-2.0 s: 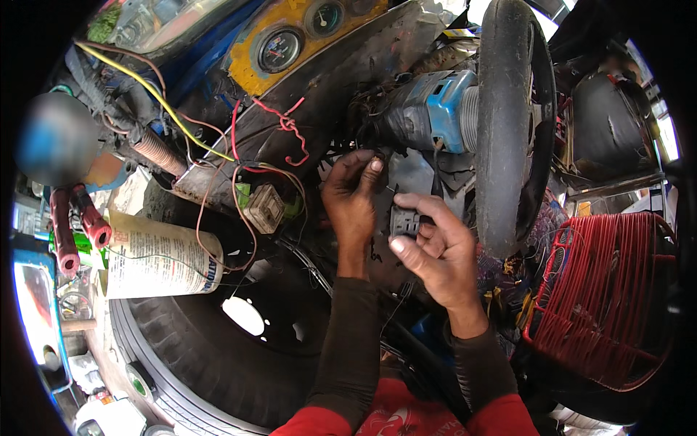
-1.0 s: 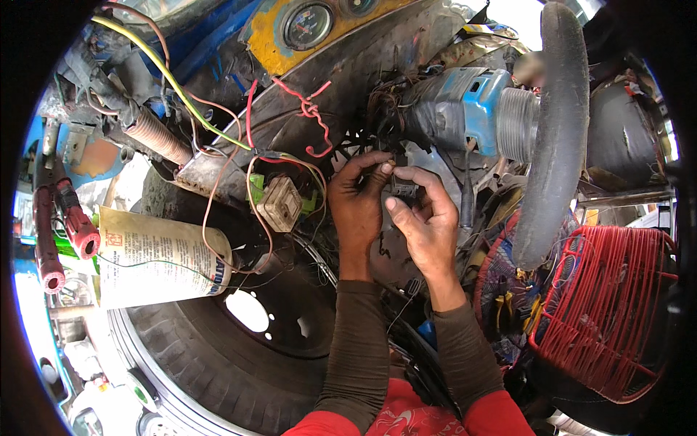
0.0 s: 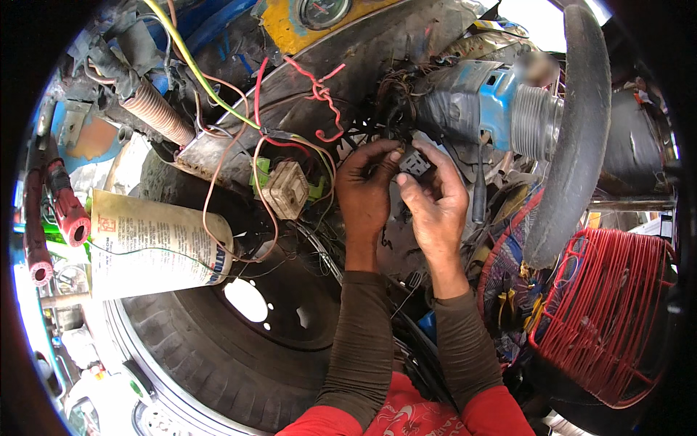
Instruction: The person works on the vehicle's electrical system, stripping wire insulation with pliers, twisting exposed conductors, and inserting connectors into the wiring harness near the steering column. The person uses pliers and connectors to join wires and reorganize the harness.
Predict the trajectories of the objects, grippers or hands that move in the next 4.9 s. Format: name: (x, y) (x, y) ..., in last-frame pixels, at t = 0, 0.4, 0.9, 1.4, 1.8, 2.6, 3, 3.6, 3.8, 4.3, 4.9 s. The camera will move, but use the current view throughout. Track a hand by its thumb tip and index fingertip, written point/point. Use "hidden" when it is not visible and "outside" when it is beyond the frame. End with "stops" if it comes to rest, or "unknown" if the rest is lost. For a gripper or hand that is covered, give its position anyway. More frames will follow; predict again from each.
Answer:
small black relay: (415, 163) (417, 150) (420, 150) (420, 150) (415, 154) (402, 160) (365, 162) hidden hidden hidden hidden
thin pink wire: hidden hidden hidden hidden hidden hidden hidden (551, 266) (562, 264) (601, 302) (642, 310)
left hand: (397, 155)/(394, 144) (397, 157)/(394, 147) (400, 158)/(401, 150) (401, 163)/(401, 153) (390, 162)/(387, 130) (380, 152)/(389, 151) (351, 147)/(369, 150) (348, 151)/(355, 148) (359, 169)/(363, 164) (512, 274)/(513, 264) (602, 338)/(600, 329)
right hand: (400, 178)/(417, 143) (429, 162)/(422, 129) (436, 155)/(422, 131) (438, 154)/(423, 134) (431, 156)/(419, 136) (406, 169)/(406, 149) (388, 209)/(396, 181) (550, 284)/(551, 278) (563, 277)/(579, 266) (654, 302)/(657, 294) unknown

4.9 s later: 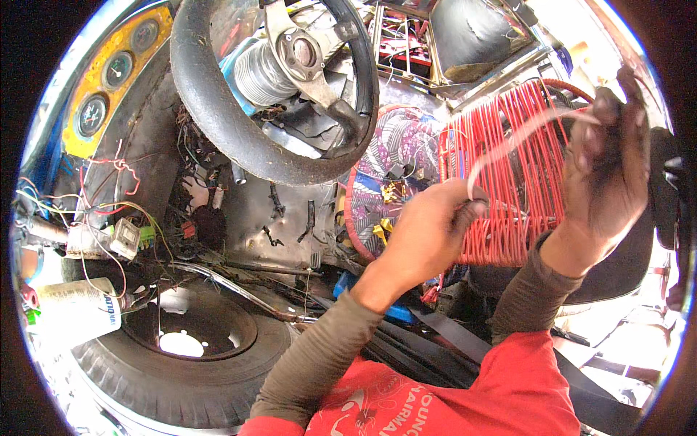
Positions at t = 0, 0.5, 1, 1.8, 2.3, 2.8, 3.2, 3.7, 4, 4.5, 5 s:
thin pink wire: (512, 142) (294, 290) outside outside outside outside outside outside outside outside outside
yellow-handled wire stripper: (432, 225) (432, 225) (432, 225) (432, 225) (432, 225) (432, 214) (432, 207) (431, 230) (368, 280) outside outside
left hand: (487, 205)/(482, 197) (329, 332)/(300, 309) outside outside outside outside outside/(177, 430) (222, 433)/(213, 417) (233, 435)/(231, 423) outside outside
right hand: (644, 127)/(606, 67) (329, 323)/(319, 299) (239, 412)/(242, 404) outside outside (424, 189)/(429, 187) (428, 219)/(438, 211) (438, 220)/(438, 214) (388, 249)/(371, 241) (268, 435)/(260, 429) outside

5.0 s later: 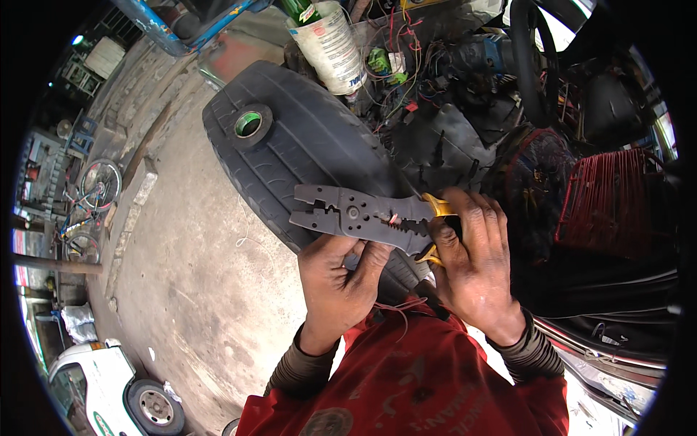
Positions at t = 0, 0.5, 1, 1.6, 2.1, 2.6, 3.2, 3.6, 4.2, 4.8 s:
thin pink wire: (390, 307) (390, 308) (365, 313) (460, 272) (484, 204) (466, 193) (461, 203) (422, 269) (395, 305) (392, 312)
thin gray wire: hidden hidden hidden hidden hidden (577, 160) (502, 153) (468, 217) (438, 262) (423, 271)
yellow-handled wire stripper: (401, 220) (394, 224) (432, 148) (554, 216) (551, 220) (547, 224) stops
left hand: (386, 240)/(384, 220) (399, 248)/(392, 232) (363, 245)/(340, 240) (472, 284)/(475, 258) (484, 200)/(477, 187) (469, 184)/(461, 187) (439, 140)/(443, 134) (471, 191)/(472, 172) (451, 224)/(450, 221) (446, 230)/(442, 229)
right hand: (439, 243)/(439, 223) (416, 266)/(425, 244) (430, 192)/(445, 194) (546, 218)/(553, 227) (560, 168)/(567, 174) (587, 151)/(583, 149) (479, 181)/(478, 175) (446, 236)/(447, 215) (477, 217)/(467, 216) (455, 236)/(460, 224)

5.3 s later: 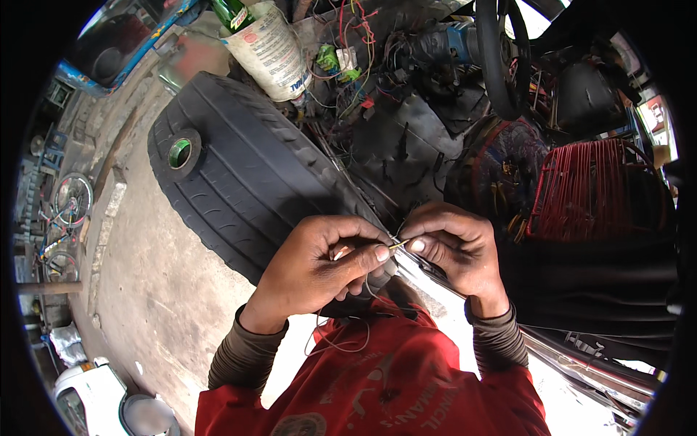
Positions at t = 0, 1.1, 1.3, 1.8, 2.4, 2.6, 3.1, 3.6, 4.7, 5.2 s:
thin pink wire: (340, 342) (369, 269) (355, 297) (349, 325) (326, 360) (325, 366) (348, 358) (414, 297) (399, 320) (388, 338)
thin gray wire: (370, 286) (402, 206) (423, 203) (408, 233) (373, 277) (360, 287) (353, 284) (420, 211) (431, 226) (406, 241)
yellow-handled wire stripper: (517, 223) (517, 223) (517, 223) (517, 223) (517, 223) (517, 223) (517, 223) (517, 223) (481, 220) (411, 238)
small yellow-and-black cutting pliers: (498, 195) (495, 196) (499, 191) (446, 248) (403, 302) (392, 308) (476, 184) (497, 182) hidden hidden
left hand: (382, 250)/(384, 249) (390, 204)/(388, 194) (400, 197)/(405, 196) (403, 222)/(403, 213) (366, 281)/(363, 278) (355, 288)/(353, 284) (353, 282)/(356, 273) (422, 195)/(419, 195) (427, 233)/(426, 227) (392, 254)/(391, 239)
right hand: (408, 246)/(403, 231) (490, 208)/(502, 204) (495, 198)/(504, 197) (429, 267)/(438, 245) (395, 312)/(402, 297) (380, 315)/(384, 308) (467, 187)/(477, 183) (488, 184)/(504, 186) (458, 254)/(453, 242) (446, 271)/(448, 237)

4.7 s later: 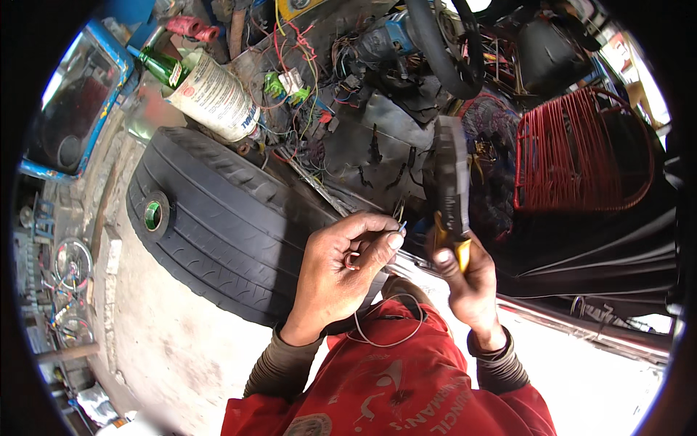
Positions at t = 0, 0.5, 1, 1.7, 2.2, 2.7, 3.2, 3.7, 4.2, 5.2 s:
thin pink wire: (387, 329) (377, 349) (379, 345) (372, 359) (342, 370) (347, 366) (350, 372) (353, 367) (352, 364) (349, 377)
thin gray wire: (400, 231) (374, 253) (372, 244) (342, 279) (302, 329) (329, 322) (323, 309) (340, 303) (344, 295) (358, 324)
yellow-handled wire stripper: (452, 213) (380, 248) (381, 250) (319, 223) (213, 245) stops
left hand: (397, 240)/(395, 233) (363, 269)/(358, 255) (364, 266)/(355, 252) (357, 298)/(340, 280) (310, 322)/(297, 324) (331, 310)/(310, 308) (368, 309)/(356, 279) (358, 293)/(340, 271) (355, 285)/(332, 266) (350, 322)/(354, 319)
right hand: (437, 251)/(431, 239) (426, 271)/(419, 239) (414, 283)/(418, 259) (352, 255)/(362, 233) (257, 252)/(235, 220) (317, 303)/(306, 297) (347, 328)/(315, 331) (348, 307)/(338, 302) (353, 306)/(345, 297) (362, 318)/(356, 304)

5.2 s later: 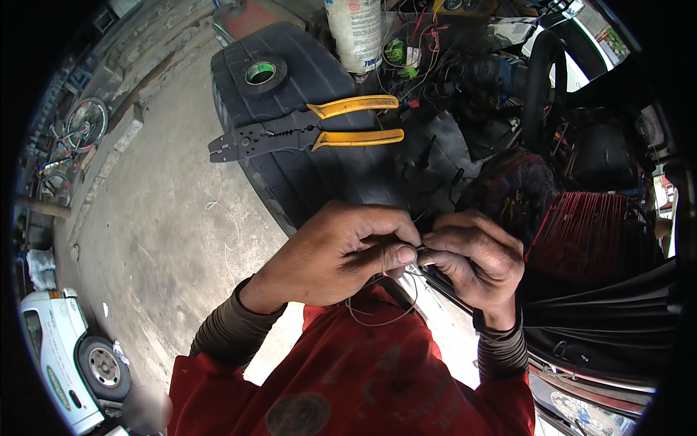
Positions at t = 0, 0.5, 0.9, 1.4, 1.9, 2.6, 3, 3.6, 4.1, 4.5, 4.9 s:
thin pink wire: (381, 314) (384, 312) (383, 306) (411, 296) (468, 239) (452, 238) (437, 252) (407, 293) (399, 310) (412, 309) (407, 306)
thin gray wire: (417, 262) (423, 249) (426, 249) (443, 245) (471, 210) (470, 207) (460, 220) (428, 249) (426, 268) (437, 257) (425, 281)
small brass terminal: hidden hidden hidden hidden hidden hidden hidden (455, 213) (442, 237) (446, 246) (445, 256)
left hand: (414, 255)/(413, 256) (420, 247)/(421, 250) (423, 243)/(419, 245) (441, 246)/(442, 239) (468, 212)/(471, 203) (461, 201)/(462, 195) (456, 189)/(465, 186) (421, 215)/(426, 208) (420, 246)/(427, 231) (420, 255)/(429, 241) (430, 262)/(434, 257)
right hand: (421, 259)/(428, 239) (432, 254)/(438, 237) (437, 253)/(442, 235) (453, 259)/(450, 238) (536, 204)/(538, 203) (518, 218)/(522, 219) (525, 216)/(529, 220) (464, 219)/(465, 201) (453, 244)/(453, 226) (457, 254)/(458, 235) (461, 270)/(459, 251)

